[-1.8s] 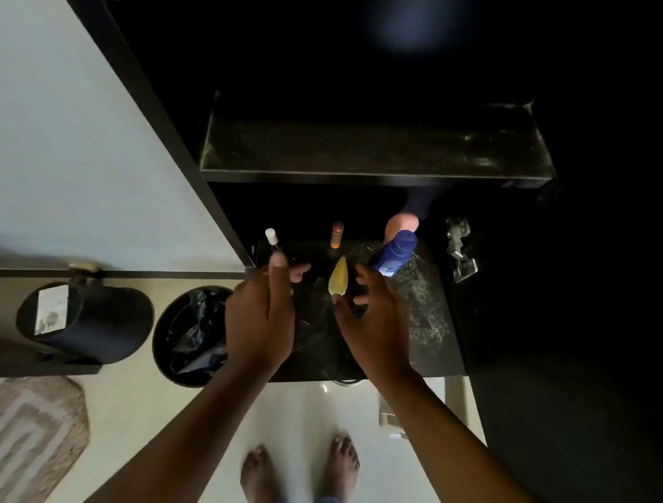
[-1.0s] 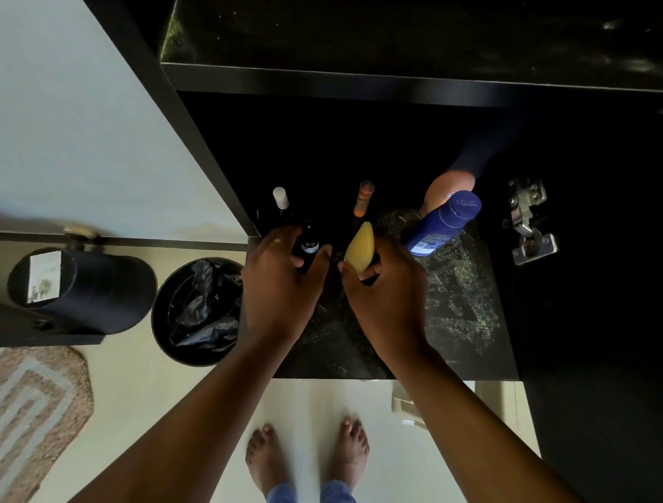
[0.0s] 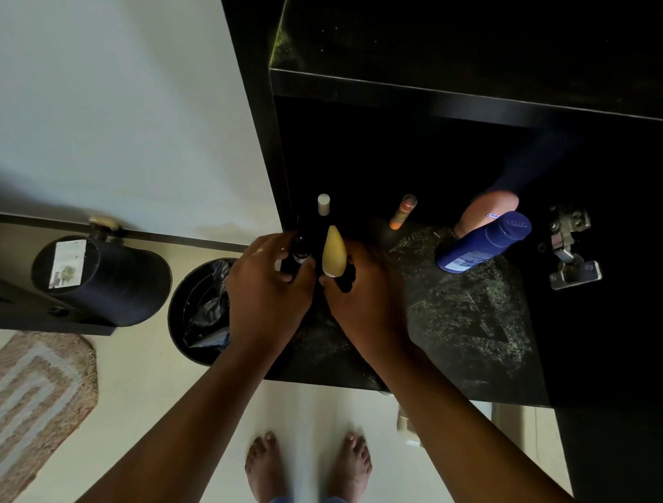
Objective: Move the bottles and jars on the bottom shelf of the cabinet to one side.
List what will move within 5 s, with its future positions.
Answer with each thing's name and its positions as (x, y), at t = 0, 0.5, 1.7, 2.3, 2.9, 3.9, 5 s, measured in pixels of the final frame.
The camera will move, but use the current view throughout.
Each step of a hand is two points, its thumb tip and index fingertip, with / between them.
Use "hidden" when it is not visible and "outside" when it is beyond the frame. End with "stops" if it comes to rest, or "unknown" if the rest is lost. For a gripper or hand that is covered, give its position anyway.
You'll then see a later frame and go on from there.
small white-capped bottle: (323, 209) hidden hidden (286, 288) (294, 275) (303, 277) (303, 277)
orange lip balm stick: (403, 212) hidden (403, 244) (328, 291) (320, 285) stops
blue lotion bottle: (483, 244) (483, 244) (483, 244) (483, 244) (483, 244) (483, 244) (423, 271)
left hand: (308, 257)/(301, 230) (369, 184)/(380, 168) (373, 224)/(385, 219) (302, 289)/(307, 272) (300, 274)/(306, 266) (458, 273)/(457, 216) (426, 301)/(423, 268)
right hand: (320, 276)/(339, 240) (402, 219)/(404, 179) (390, 247)/(406, 234) (317, 296)/(330, 285) (311, 290)/(320, 278) (471, 269)/(512, 246) (465, 230)/(514, 198)

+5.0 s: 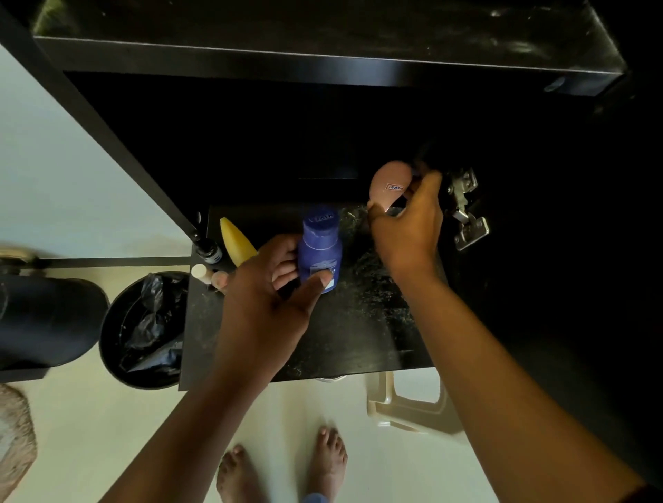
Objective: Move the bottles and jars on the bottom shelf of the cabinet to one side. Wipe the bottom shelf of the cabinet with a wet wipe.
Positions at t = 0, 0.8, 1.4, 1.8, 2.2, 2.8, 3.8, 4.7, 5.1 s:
blue lotion bottle: (320, 250) (178, 329) (174, 318) (181, 317) stops
peach pink bottle: (390, 187) (267, 299) (237, 321) stops
pale yellow wet wipe: hidden hidden hidden hidden hidden hidden outside (585, 345) (590, 346)
left hand: (329, 279)/(321, 246) (207, 353)/(184, 318) (199, 342)/(178, 305) (194, 351)/(173, 301) (29, 374)/outside unknown
right hand: (372, 205)/(412, 168) (255, 317)/(275, 285) (228, 335)/(241, 308) (228, 342)/(240, 308) (230, 357)/(259, 284) unknown

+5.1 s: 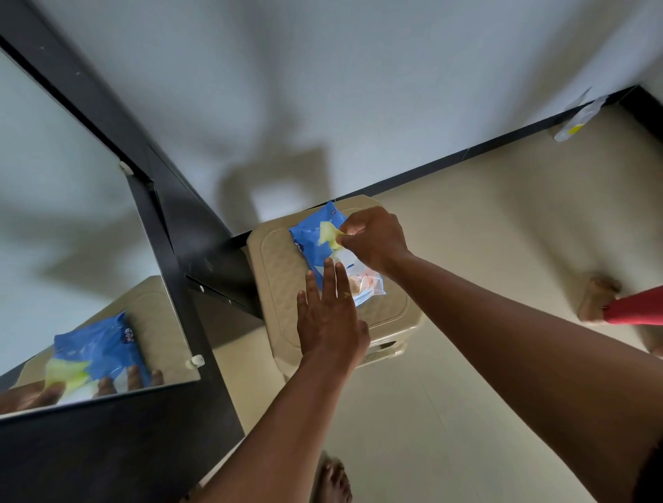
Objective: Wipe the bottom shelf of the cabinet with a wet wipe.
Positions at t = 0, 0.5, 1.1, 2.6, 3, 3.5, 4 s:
pale yellow wet wipe: (330, 234) (351, 235) hidden outside (13, 170) (19, 159) (18, 164)
left hand: (360, 314)/(335, 261) (360, 283)/(331, 247) outside outside (30, 278)/outside (41, 272)/outside (45, 273)/outside
right hand: (337, 234)/(342, 233) (365, 248)/(360, 233) outside (32, 186)/(28, 185) (53, 177)/(45, 174) (58, 195)/(45, 166) (60, 193)/(56, 175)

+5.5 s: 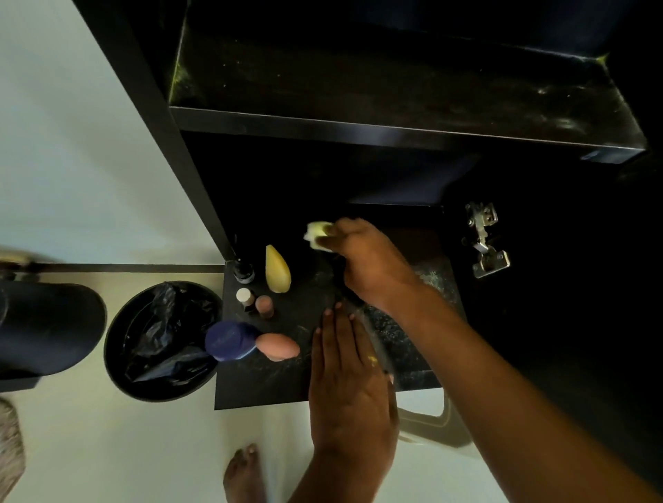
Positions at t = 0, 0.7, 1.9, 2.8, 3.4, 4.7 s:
pale yellow wet wipe: (319, 235) (373, 274) (433, 231) (455, 300) (462, 340) (405, 356)
left hand: (386, 384)/(349, 314) (376, 399)/(352, 326) (409, 382)/(387, 301) (411, 383)/(386, 304) (407, 410)/(387, 321) (380, 433)/(361, 361)
right hand: (348, 261)/(319, 238) (388, 304)/(375, 281) (414, 270)/(432, 247) (425, 336)/(446, 301) (445, 411)/(452, 356) (401, 460)/(403, 386)

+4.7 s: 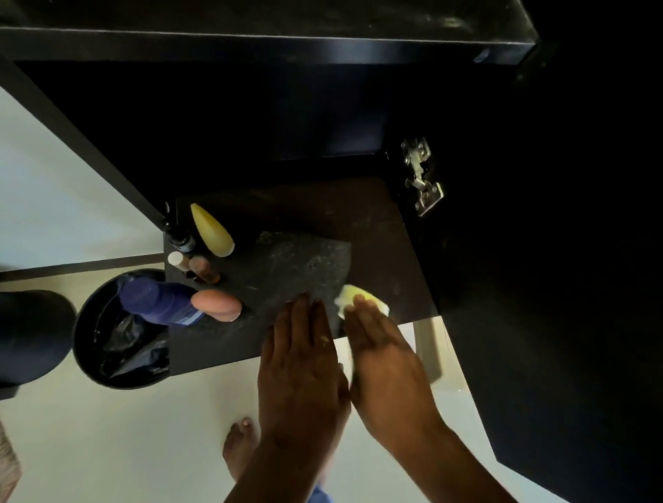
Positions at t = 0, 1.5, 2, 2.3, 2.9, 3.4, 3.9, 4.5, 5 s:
pale yellow wet wipe: (359, 301) (289, 266) (328, 270) (298, 191) (185, 193) (211, 206) (250, 226) (257, 264) (230, 182)
left hand: (339, 374)/(315, 311) (329, 383)/(291, 318) (331, 351)/(295, 289) (332, 358)/(298, 293) (329, 363)/(298, 294) (331, 358)/(299, 292) (337, 357)/(299, 290) (345, 350)/(299, 286) (341, 358)/(301, 294)
right hand: (362, 395)/(360, 329) (310, 300)/(293, 278) (349, 297)/(330, 278) (316, 211)/(302, 196) (232, 198)/(191, 192) (263, 220)/(221, 213) (294, 236)/(251, 232) (289, 277)/(262, 272) (267, 196)/(235, 188)

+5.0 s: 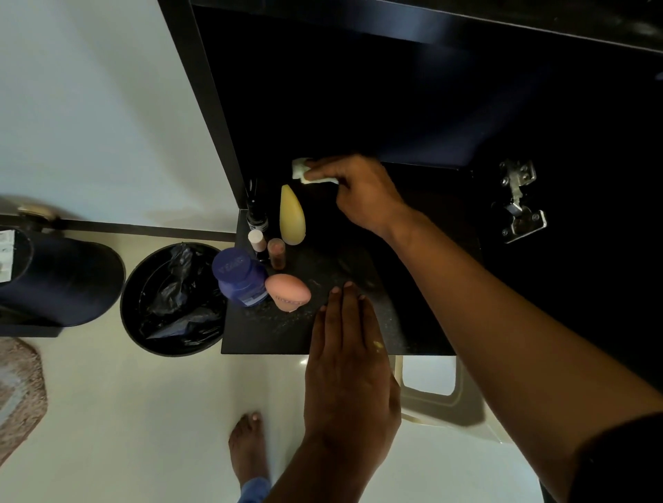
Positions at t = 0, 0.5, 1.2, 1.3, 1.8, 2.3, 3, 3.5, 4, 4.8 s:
pale yellow wet wipe: (309, 171) (338, 246) (338, 267) (360, 273) (330, 285) (390, 295) (405, 324) (366, 318) (299, 329) (338, 314)
left hand: (391, 378)/(361, 300) (383, 419)/(355, 333) (380, 414)/(350, 328) (379, 413)/(349, 329) (369, 406)/(343, 333) (362, 417)/(334, 337) (346, 425)/(319, 343) (314, 436)/(290, 349) (295, 429)/(265, 354) (288, 432)/(265, 354)
right hand: (341, 192)/(312, 178) (364, 278)/(340, 256) (362, 292)/(336, 277) (389, 299)/(358, 281) (348, 324)/(335, 301) (402, 343)/(381, 305) (420, 394)/(407, 337) (377, 390)/(364, 334) (302, 416)/(296, 354) (356, 368)/(339, 324)

